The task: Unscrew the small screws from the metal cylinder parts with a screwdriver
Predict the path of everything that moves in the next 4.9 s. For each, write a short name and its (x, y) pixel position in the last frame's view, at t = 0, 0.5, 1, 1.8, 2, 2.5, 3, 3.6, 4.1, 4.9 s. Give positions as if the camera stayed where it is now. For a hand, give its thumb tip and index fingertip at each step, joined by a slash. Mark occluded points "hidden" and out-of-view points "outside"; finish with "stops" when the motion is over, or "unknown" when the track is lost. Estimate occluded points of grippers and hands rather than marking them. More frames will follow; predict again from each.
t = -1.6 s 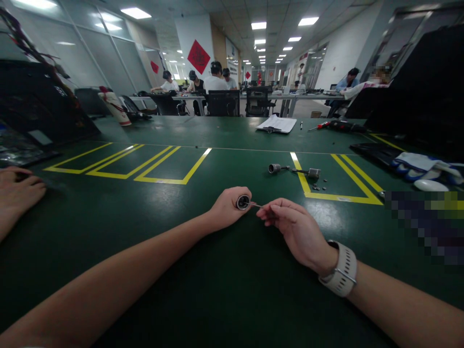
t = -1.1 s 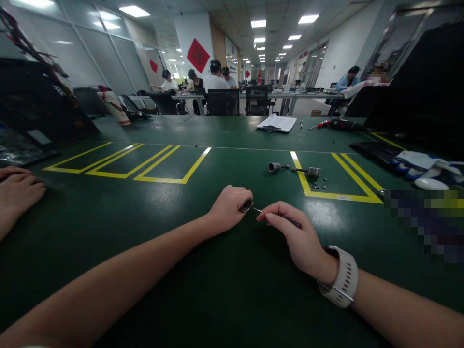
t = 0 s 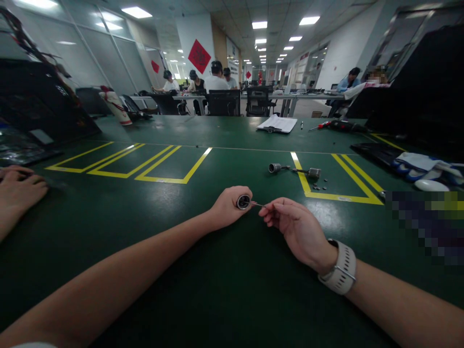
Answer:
small purple-handled screwdriver: (274, 210) (277, 213) (276, 209) (284, 211) (285, 206) (285, 213) (279, 217) (278, 213) (276, 210) (277, 210)
left hand: (255, 204)/(247, 206) (251, 204)/(248, 206) (252, 201)/(247, 204) (251, 200)/(245, 201) (250, 200)/(249, 195) (255, 204)/(249, 194) (255, 201)/(247, 203) stops
right hand: (274, 204)/(269, 208) (271, 208)/(266, 213) (275, 206)/(270, 208) (277, 207)/(275, 212) (282, 203)/(278, 207) (277, 209)/(273, 209) (268, 212)/(262, 218) (270, 210)/(264, 214) stops

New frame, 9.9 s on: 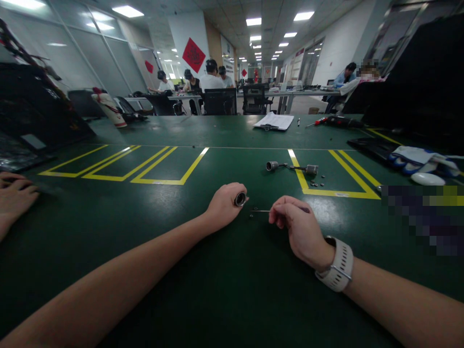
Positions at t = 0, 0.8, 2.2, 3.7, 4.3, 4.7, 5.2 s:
metal cylinder part with shaft: (240, 199) (241, 199) (242, 204) (242, 205) (243, 206) (244, 208) (242, 203)
right hand: (275, 207)/(273, 215) (263, 212)/(255, 214) (272, 207)/(267, 213) (274, 205)/(271, 212) (275, 203)/(272, 209) (270, 209)/(266, 218) (274, 203)/(271, 208)

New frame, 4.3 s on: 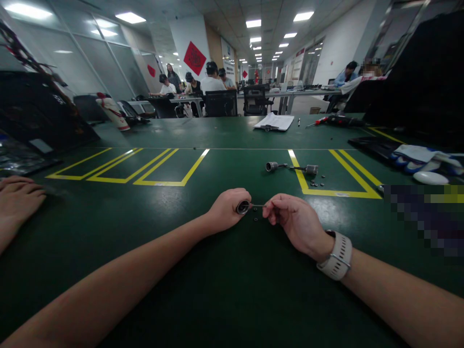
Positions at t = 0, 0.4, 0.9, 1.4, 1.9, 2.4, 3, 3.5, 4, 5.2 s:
small purple-handled screwdriver: (274, 207) (274, 212) (274, 206) (282, 208) (285, 200) (284, 198) (285, 200) (283, 201) (283, 200) (327, 168)
metal cylinder part with shaft: (242, 207) (244, 209) (242, 204) (242, 203) (241, 200) (248, 209) (242, 202) (205, 184) (198, 179) (197, 180)
left hand: (249, 206)/(246, 210) (245, 207)/(246, 210) (246, 204)/(245, 207) (246, 202)/(245, 205) (248, 203)/(244, 203) (258, 218)/(259, 209) (258, 213)/(257, 215) (219, 185)/(217, 189) (209, 178)/(206, 181) (277, 171)/(270, 156)
right hand: (273, 204)/(270, 210) (269, 209)/(264, 218) (273, 204)/(269, 208) (277, 205)/(276, 212) (279, 197)/(277, 203) (274, 195)/(273, 199) (273, 197)/(272, 201) (274, 199)/(272, 203) (274, 198)/(271, 202) (318, 163)/(313, 167)

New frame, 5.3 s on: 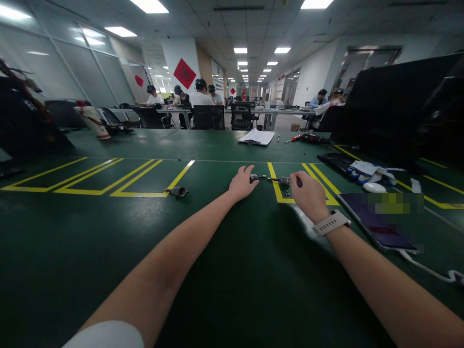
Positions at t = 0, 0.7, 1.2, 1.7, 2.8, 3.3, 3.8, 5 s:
small purple-handled screwdriver: (294, 180) (302, 191) (294, 197) (289, 217) (275, 242) (279, 276) (287, 267) (280, 329)
metal cylinder part with shaft: (253, 178) (233, 195) (218, 231) (218, 231) (219, 230) (223, 222) (226, 235) (242, 261)
bunch of small dark screws: hidden (290, 194) (287, 196) (280, 211) hidden (245, 274) stops
left hand: (257, 181)/(253, 167) (238, 199)/(237, 191) (220, 237)/(224, 224) (220, 238)/(224, 226) (224, 238)/(226, 224) (233, 227)/(232, 215) (234, 249)/(236, 221) (243, 269)/(251, 247)
right hand: (289, 175)/(288, 181) (293, 188)/(292, 196) (286, 195)/(286, 200) (281, 218)/(278, 220) (271, 244)/(269, 239) (271, 285)/(256, 268) (272, 259)/(269, 274) (264, 323)/(253, 312)

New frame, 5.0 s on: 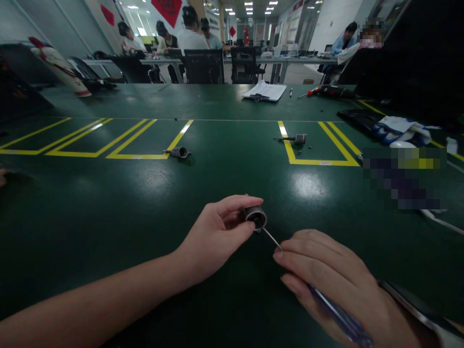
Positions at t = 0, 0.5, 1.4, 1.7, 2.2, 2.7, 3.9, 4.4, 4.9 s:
small purple-handled screwdriver: (308, 283) (303, 288) (306, 229) (304, 264) (310, 278) (303, 280) (315, 250) (320, 273) (308, 274)
metal cylinder part with shaft: (254, 217) (252, 220) (248, 212) (252, 211) (255, 218) (254, 222) (250, 204) (253, 215) (254, 226)
left hand: (257, 225)/(265, 203) (257, 224)/(264, 207) (253, 215)/(251, 199) (257, 217)/(257, 198) (259, 223)/(263, 204) (259, 223)/(266, 209) (256, 210)/(253, 193) (257, 217)/(262, 200) (256, 221)/(269, 212)
right hand: (287, 276)/(274, 266) (285, 283)/(270, 276) (289, 223)/(284, 240) (289, 258)/(286, 270) (294, 273)/(280, 270) (286, 272)/(276, 272) (290, 240)/(291, 261) (306, 269)/(286, 265) (291, 268)/(274, 259)

